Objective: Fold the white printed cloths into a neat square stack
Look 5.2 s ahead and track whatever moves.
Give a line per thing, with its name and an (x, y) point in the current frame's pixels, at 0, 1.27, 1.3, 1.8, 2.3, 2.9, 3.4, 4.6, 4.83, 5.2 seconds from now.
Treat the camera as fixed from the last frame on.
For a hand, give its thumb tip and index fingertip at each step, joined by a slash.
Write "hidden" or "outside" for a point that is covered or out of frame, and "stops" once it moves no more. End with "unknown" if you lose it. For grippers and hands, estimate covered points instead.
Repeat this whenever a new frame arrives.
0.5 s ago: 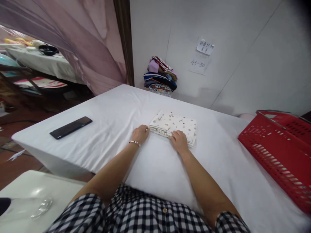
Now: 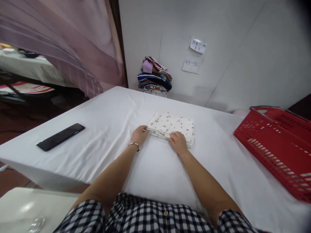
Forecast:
left hand: (146, 130)/(147, 128) (167, 137)/(170, 134) stops
right hand: (169, 138)/(169, 136) (198, 140)/(196, 142) (197, 140)/(195, 143) (187, 139)/(192, 144) (190, 137)/(195, 140) (188, 142)/(192, 146) (190, 137)/(193, 138) (190, 140)/(191, 146) (192, 140)/(190, 146) (192, 139)/(191, 144)

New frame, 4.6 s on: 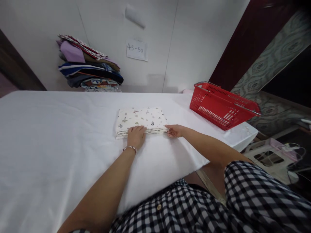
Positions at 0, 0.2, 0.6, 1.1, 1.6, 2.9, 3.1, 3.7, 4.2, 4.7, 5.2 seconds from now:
left hand: (144, 133)/(147, 129) (145, 133)/(147, 129) (145, 132)/(147, 129) (145, 132)/(148, 129) (143, 133)/(147, 131) (128, 130)/(126, 134) (122, 130)/(120, 134) (119, 127)/(115, 127) (120, 131)/(118, 128) stops
right hand: (165, 126)/(167, 131) (166, 125)/(167, 131) (166, 124)/(167, 128) (165, 126)/(167, 128) (165, 126)/(167, 129) (155, 136)/(152, 127) (155, 135)/(152, 127) unknown

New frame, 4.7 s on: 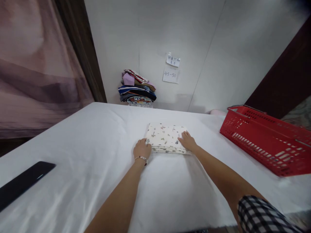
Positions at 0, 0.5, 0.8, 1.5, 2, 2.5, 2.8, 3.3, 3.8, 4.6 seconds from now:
folded white printed cloth stack: (168, 137) (169, 137) (170, 138) (168, 138) (170, 138) (169, 138) (170, 138) (170, 138) (180, 144) (180, 144)
left hand: (147, 144)/(146, 140) (147, 145)/(146, 140) (147, 145)/(146, 140) (147, 144)/(146, 140) (148, 144)/(147, 140) (147, 141)/(145, 138) (147, 143)/(145, 138) (147, 143)/(146, 138) (165, 153)/(163, 150) (162, 150)/(160, 151)
right hand: (179, 138)/(180, 135) (150, 128)/(153, 123) (147, 132)/(149, 127) (175, 132)/(178, 129) (184, 135)/(188, 131) unknown

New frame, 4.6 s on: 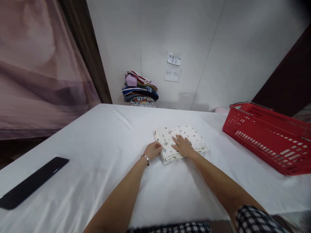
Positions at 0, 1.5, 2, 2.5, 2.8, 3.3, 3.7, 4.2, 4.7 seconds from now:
folded white printed cloth stack: (180, 142) (178, 141) (176, 140) (166, 134) stops
left hand: (162, 148)/(161, 148) (162, 134)/(155, 132) (159, 129)/(151, 125) (150, 133)/(146, 131) (155, 138)/(153, 133) (187, 146)/(187, 142) (187, 144)/(186, 142) (189, 144)/(187, 145) (189, 147)/(188, 145)
right hand: (173, 145)/(173, 137) (195, 138)/(196, 134) (191, 138)/(192, 136) (184, 135)/(187, 133) (189, 139)/(191, 137) (192, 143)/(191, 141) (192, 144)/(192, 146) stops

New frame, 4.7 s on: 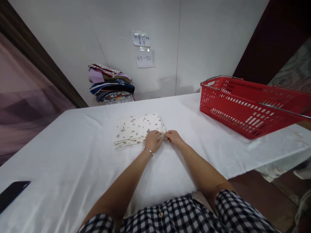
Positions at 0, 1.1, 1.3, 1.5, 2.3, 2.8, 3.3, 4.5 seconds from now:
left hand: (162, 137)/(162, 135) (161, 136)/(161, 134) (159, 134)/(159, 133) (159, 134)/(160, 133) (158, 133)/(158, 131) (155, 132)/(155, 129) (158, 135)/(160, 132) (125, 140)/(125, 141)
right hand: (164, 135)/(165, 136) (164, 133)/(166, 136) (166, 132)/(168, 134) (164, 135)/(167, 138) (165, 132)/(165, 135) (162, 138)/(165, 141) (162, 134)/(165, 135) (163, 135)/(165, 129)

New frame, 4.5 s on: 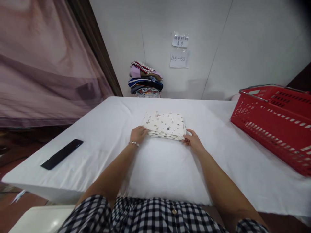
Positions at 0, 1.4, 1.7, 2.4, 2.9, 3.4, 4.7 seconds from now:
left hand: (149, 130)/(148, 131) (184, 130)/(182, 131) (184, 131)/(182, 133) (183, 131)/(182, 132) (184, 129)/(182, 132) (180, 136)/(182, 136) (142, 133)/(141, 132)

